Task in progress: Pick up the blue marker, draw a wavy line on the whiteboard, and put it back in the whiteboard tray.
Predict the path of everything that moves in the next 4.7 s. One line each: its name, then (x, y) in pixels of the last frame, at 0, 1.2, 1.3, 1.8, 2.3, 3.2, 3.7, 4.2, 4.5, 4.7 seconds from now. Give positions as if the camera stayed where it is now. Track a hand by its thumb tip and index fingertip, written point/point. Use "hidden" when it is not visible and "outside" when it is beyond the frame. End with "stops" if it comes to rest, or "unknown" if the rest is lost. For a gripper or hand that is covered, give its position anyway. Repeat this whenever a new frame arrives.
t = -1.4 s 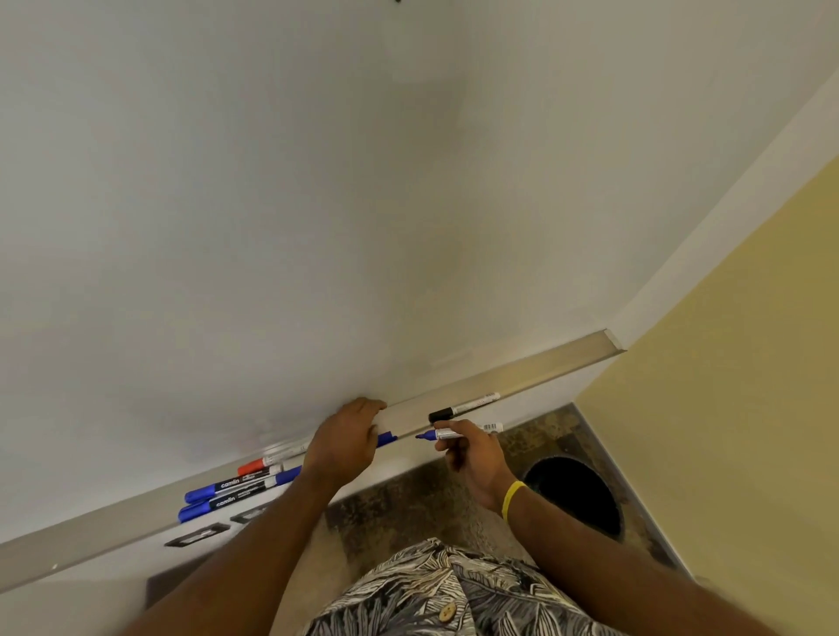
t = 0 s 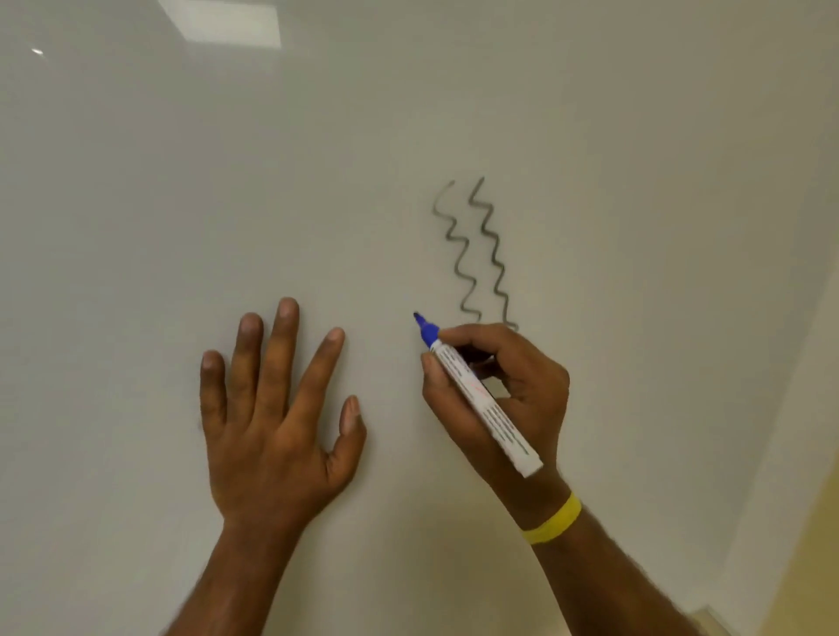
blue marker with white barrel: (480, 397) (503, 444) (490, 484) (489, 389) (456, 277) (473, 439) (472, 507) (527, 568) (550, 603) outside
left hand: (344, 392)/(321, 325) (345, 396)/(321, 332) (344, 397)/(320, 332) (343, 398)/(319, 334) (344, 401)/(320, 334) (341, 405)/(317, 340) (341, 410)/(316, 345) (369, 484)/(348, 418) (427, 620)/(420, 551) outside/(454, 630)
right hand: (434, 357)/(442, 345) (457, 407)/(464, 399) (447, 448)/(454, 441) (433, 351)/(442, 338) (409, 247)/(415, 228) (431, 403)/(432, 384) (435, 467)/(435, 447) (473, 542)/(477, 519) (504, 593)/(500, 573) (513, 631)/(509, 615)

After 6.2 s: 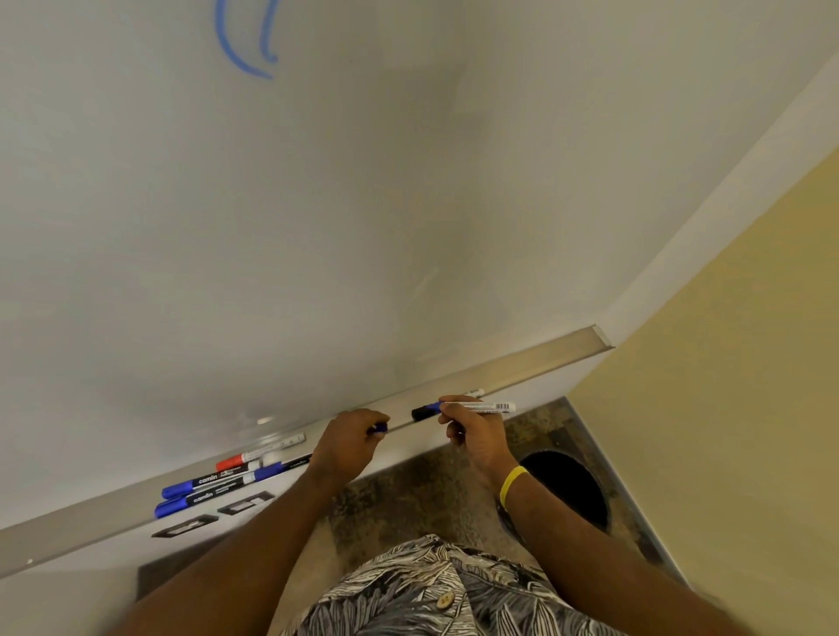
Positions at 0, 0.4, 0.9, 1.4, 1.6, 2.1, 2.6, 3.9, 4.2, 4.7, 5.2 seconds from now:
blue marker with white barrel: (472, 408) (444, 415) (424, 428) (393, 439) (384, 458) (385, 463) (374, 451) (369, 436) (357, 440) (373, 434) (373, 434)
blue cap of white-barrel marker: (379, 428) (391, 433) (387, 437) (358, 447) (347, 464) (347, 469) (339, 454) (352, 440) stops
blue marker with black barrel: (294, 463) (294, 463) (294, 463) (294, 463) (294, 463) (294, 463) (294, 463) (294, 463) (294, 463) (270, 473) (267, 470)
left hand: (379, 431)/(388, 422) (389, 439)/(392, 413) (387, 441)/(388, 418) (366, 449)/(371, 437) (369, 460)/(373, 450) (374, 458)/(373, 457) (357, 441)/(363, 441) (256, 471)/(255, 471) (255, 477)/(253, 476) (228, 506)/(226, 491) (212, 505)/(210, 492)
right hand: (445, 407)/(439, 404) (421, 416)/(414, 418) (405, 423)/(397, 438) (426, 409)/(414, 423) (414, 430)/(402, 445) (402, 437)/(393, 454) (368, 450)/(369, 443) (380, 430)/(371, 423) (365, 432)/(361, 426) (295, 468)/(294, 449) (291, 463)/(296, 445)

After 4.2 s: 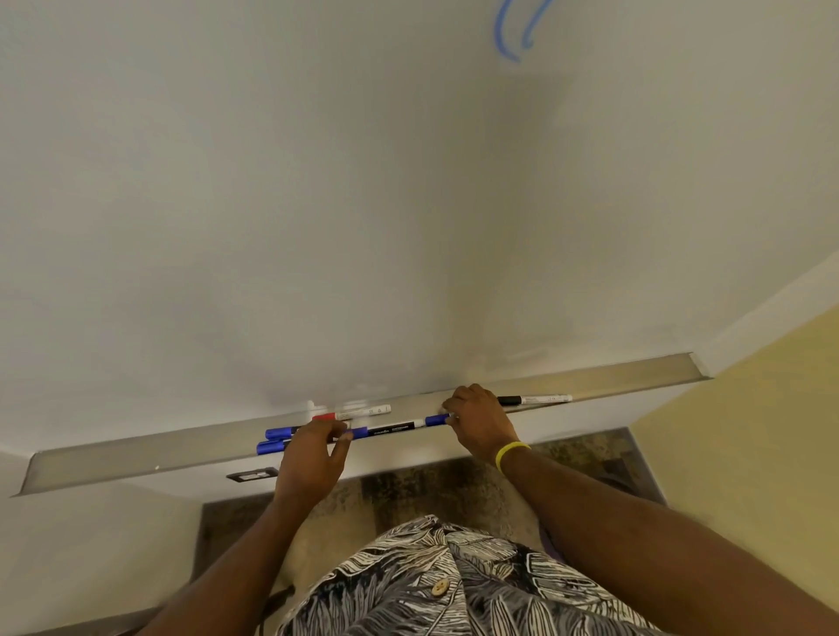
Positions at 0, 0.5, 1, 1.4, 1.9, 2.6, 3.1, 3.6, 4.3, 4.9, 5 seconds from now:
blue marker with black barrel: (387, 429) (376, 430) (376, 427) (387, 453) (433, 484) (450, 468) (485, 441) (472, 399) (497, 250) outside outside
blue cap of black-barrel marker: (358, 433) (354, 433) (356, 430) (367, 455) (419, 485) (435, 467) (383, 422) (384, 426) (380, 436) stops
left hand: (350, 435)/(348, 433) (324, 455)/(322, 442) (311, 451)/(310, 439) (374, 457)/(375, 444) (412, 488)/(420, 476) (433, 475)/(438, 462) (383, 421)/(382, 422) (372, 422)/(377, 422) (336, 245)/(330, 208) outside outside
right hand: (449, 414)/(444, 408) (381, 435)/(380, 418) (378, 430)/(382, 414) (388, 457)/(389, 445) (425, 485)/(437, 480) (439, 468)/(457, 468) (471, 432)/(476, 446) (459, 395)/(455, 406) (481, 243)/(458, 225) outside outside

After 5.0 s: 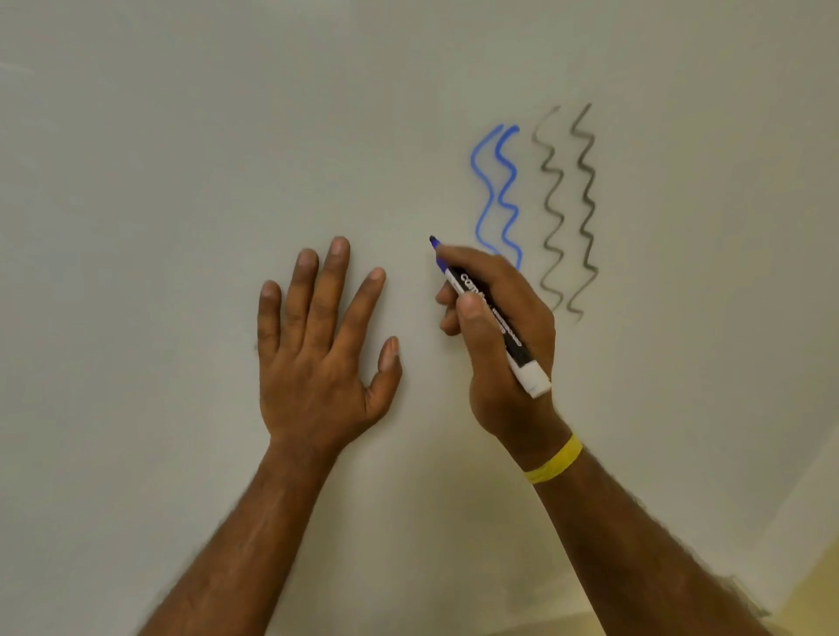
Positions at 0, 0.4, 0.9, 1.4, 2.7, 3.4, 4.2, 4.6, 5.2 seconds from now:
blue marker with black barrel: (493, 319) (485, 297) (506, 400) (479, 374) (485, 449) (544, 544) outside outside outside
left hand: (385, 331)/(364, 263) (386, 331)/(365, 265) (383, 333)/(364, 269) (384, 335)/(361, 271) (380, 390)/(358, 329) (434, 571)/(425, 506) outside outside outside
right hand: (467, 288)/(443, 253) (463, 277)/(460, 225) (482, 383)/(476, 336) (451, 355)/(451, 318) (465, 436)/(459, 409) (516, 536)/(513, 517) outside outside outside

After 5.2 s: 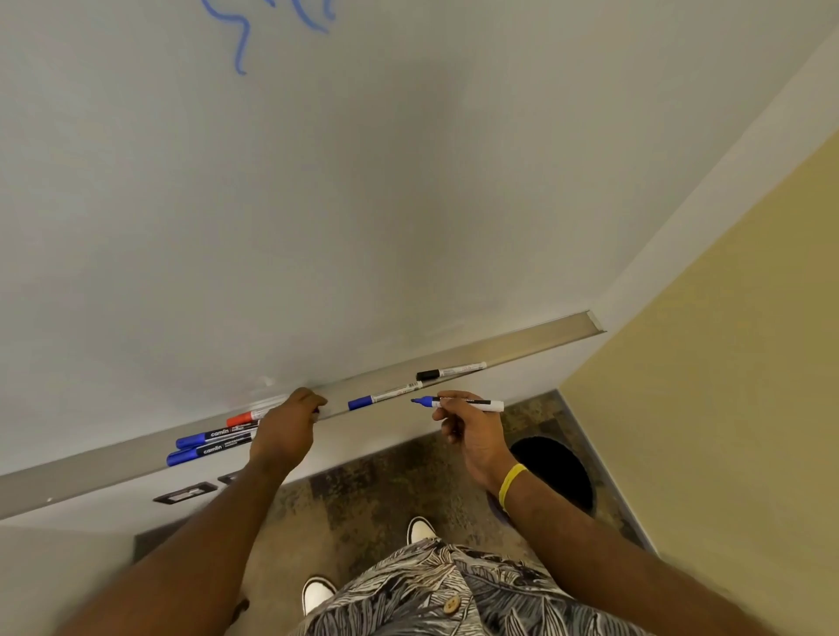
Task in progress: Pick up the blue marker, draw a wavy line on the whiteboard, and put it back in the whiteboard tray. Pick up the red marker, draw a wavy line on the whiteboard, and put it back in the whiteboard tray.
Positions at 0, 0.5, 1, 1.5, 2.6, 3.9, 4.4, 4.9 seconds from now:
blue marker with black barrel: (459, 403) (425, 399) (414, 406) (416, 403) (408, 412) (442, 367) (445, 368) (451, 365)
blue cap of black-barrel marker: hidden (362, 423) (370, 423) (385, 416) (391, 415) (425, 370) stops
left hand: (310, 415)/(324, 402) (364, 431)/(361, 395) (371, 431)/(371, 400) (377, 417)/(381, 407) (383, 412)/(383, 403) (354, 414)/(350, 405) (342, 416)/(337, 406) (317, 450)/(291, 411)
right hand: (445, 403)/(437, 401) (412, 396)/(403, 405) (400, 405)/(392, 411) (405, 399)/(394, 411) (398, 416)/(395, 406) (437, 374)/(435, 365) (439, 379)/(434, 363) (373, 422)/(367, 381)

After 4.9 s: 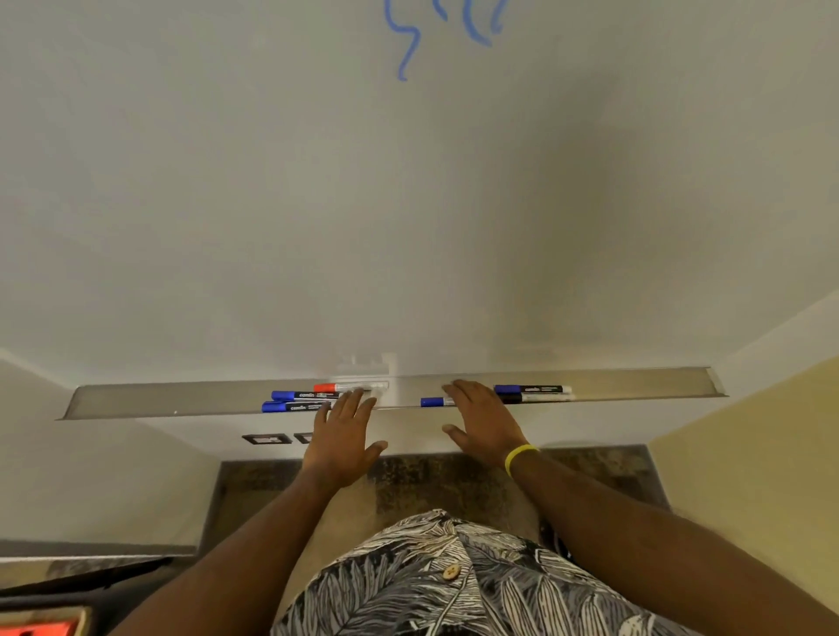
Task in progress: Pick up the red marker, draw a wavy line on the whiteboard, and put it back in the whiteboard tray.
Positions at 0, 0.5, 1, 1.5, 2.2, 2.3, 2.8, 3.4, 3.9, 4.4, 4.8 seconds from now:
red marker: (351, 387) (351, 387) (346, 387) (349, 380) (411, 430) (416, 429) (435, 426) (465, 417) (486, 421) (487, 382) (468, 243)
red marker cap: (324, 388) (324, 388) (322, 387) (320, 380) hidden hidden hidden hidden (408, 400) (397, 393) (397, 393)
left hand: (385, 435)/(369, 393) (329, 441)/(312, 399) (281, 445)/(264, 404) (287, 432)/(270, 397) (387, 438)/(397, 428) (399, 438)/(408, 427) (422, 432)/(436, 407) (386, 403)/(400, 395) (396, 404)/(401, 406) (399, 373)/(402, 339) (371, 204)/(333, 117)
right hand: (441, 424)/(444, 383) (374, 411)/(371, 388) (360, 392)/(359, 383) (363, 384)/(362, 379) (408, 424)/(423, 425) (420, 416)/(420, 438) (437, 413)/(422, 430) (469, 406)/(448, 409) (489, 411)/(471, 411) (488, 372)/(471, 368) (468, 226)/(441, 214)

